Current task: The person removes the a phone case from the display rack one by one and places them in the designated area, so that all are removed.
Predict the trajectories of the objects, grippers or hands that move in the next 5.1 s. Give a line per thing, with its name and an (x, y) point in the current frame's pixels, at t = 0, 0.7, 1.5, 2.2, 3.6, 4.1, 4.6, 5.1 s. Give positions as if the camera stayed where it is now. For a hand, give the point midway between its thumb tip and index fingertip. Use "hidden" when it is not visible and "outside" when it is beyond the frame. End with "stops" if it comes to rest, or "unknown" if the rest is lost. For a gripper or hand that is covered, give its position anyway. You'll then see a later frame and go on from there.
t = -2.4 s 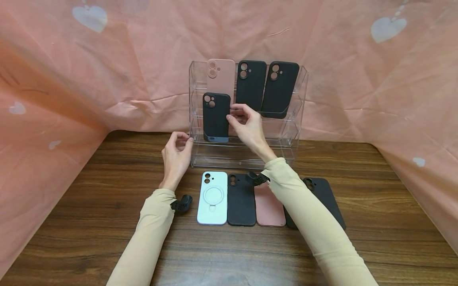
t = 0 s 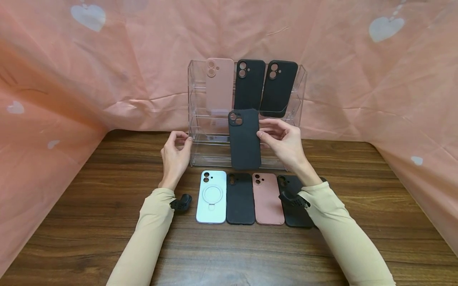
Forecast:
black phone case with square camera cutout: (245, 139) (263, 152) (299, 162) (335, 175) (354, 200) (351, 203) stops
right hand: (263, 128) (282, 140) (318, 152) (356, 167) (368, 189) (363, 193) (359, 194) (358, 196)

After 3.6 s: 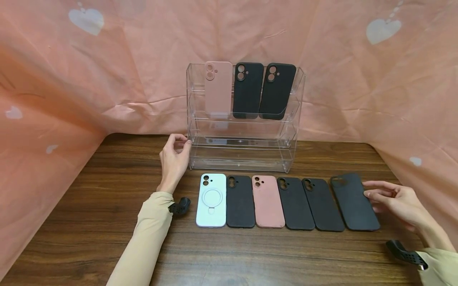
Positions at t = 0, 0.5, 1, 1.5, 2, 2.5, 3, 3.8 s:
left hand: (193, 141) (193, 140) (193, 141) (193, 141) (192, 141) (190, 133) (196, 119) (211, 93)
right hand: (368, 190) (363, 194) (359, 195) (358, 197) (361, 186) (348, 169) (330, 156) (310, 140)

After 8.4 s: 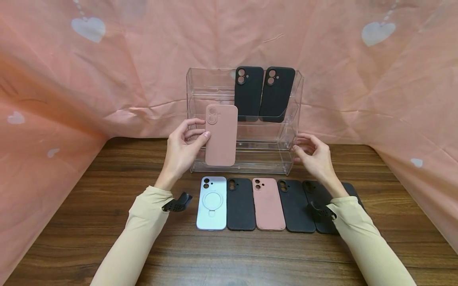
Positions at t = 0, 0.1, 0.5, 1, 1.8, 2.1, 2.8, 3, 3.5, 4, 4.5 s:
pink phone case: (221, 135) (221, 140) (215, 152) (209, 164) (192, 182) (187, 187) (181, 196) (181, 199) (184, 202) stops
left hand: (211, 128) (211, 132) (206, 144) (201, 155) (187, 171) (182, 176) (177, 185) (178, 187) (181, 189) stops

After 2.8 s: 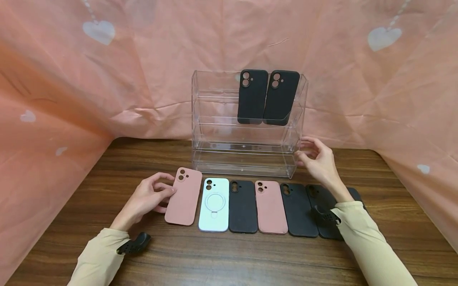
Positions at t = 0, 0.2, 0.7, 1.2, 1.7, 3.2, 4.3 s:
left hand: (180, 185) (181, 188) (184, 190) (185, 191) (185, 192) (205, 145) (241, 100)

